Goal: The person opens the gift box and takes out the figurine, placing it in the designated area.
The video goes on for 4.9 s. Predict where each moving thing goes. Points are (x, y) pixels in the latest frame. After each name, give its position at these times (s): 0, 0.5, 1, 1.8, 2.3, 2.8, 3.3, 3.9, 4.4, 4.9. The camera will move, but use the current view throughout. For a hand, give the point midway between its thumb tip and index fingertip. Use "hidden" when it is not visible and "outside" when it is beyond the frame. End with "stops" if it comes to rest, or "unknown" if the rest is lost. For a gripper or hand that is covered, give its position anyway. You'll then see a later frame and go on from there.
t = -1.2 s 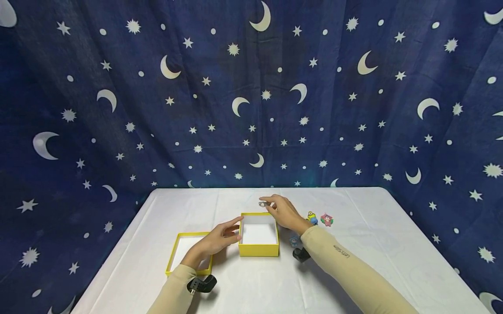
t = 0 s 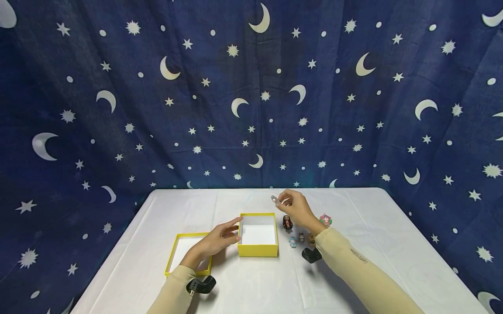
small gray and white figurine: (276, 200) (285, 198) (289, 198) (299, 199) (309, 206) (317, 213) (324, 222) (324, 233) stops
right hand: (279, 204) (284, 196) (288, 198) (298, 200) (309, 206) (318, 214) (325, 224) (325, 234) (325, 238) (325, 239)

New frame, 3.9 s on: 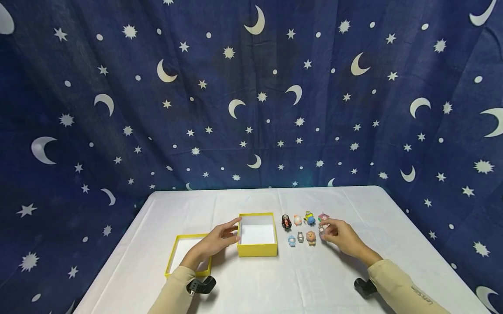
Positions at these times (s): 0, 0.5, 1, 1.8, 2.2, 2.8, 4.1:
right hand: (323, 232) (323, 236) (323, 237) (324, 239) (324, 239) (323, 239) (316, 219)

